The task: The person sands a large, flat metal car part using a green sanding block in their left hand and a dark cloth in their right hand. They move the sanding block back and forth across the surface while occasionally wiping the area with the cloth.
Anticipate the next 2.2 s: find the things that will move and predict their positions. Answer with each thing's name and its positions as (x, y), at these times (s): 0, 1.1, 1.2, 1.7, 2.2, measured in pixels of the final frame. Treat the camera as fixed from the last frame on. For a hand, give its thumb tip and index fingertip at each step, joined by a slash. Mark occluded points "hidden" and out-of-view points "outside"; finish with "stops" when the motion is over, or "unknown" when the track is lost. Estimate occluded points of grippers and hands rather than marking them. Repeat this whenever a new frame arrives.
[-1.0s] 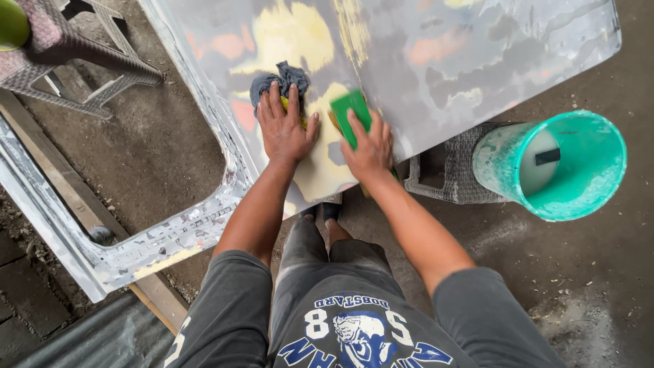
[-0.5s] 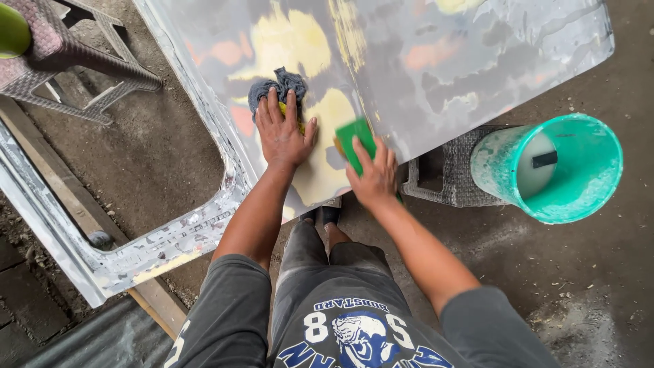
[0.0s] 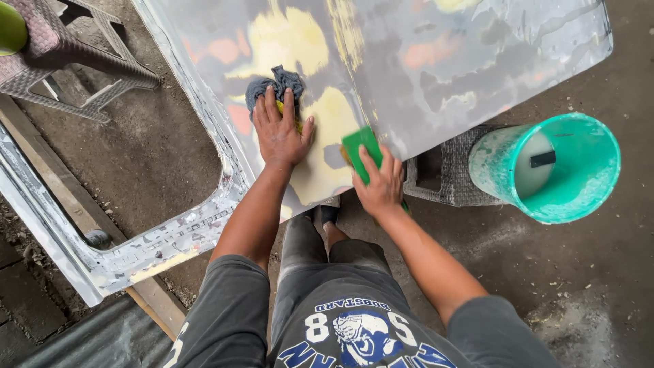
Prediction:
green sanding block: (372, 167) (401, 145) (403, 141) (394, 131) (395, 136)
dark gray cloth with yellow piece: (276, 92) (358, 108) (357, 138) outside (344, 66)
left hand: (312, 119)/(289, 90) (376, 149)/(375, 114) (362, 172)/(367, 141) outside (363, 106)/(357, 71)
right hand: (355, 175)/(361, 147) (382, 141)/(408, 115) (386, 135)/(412, 110) (379, 129)/(400, 102) (381, 130)/(405, 104)

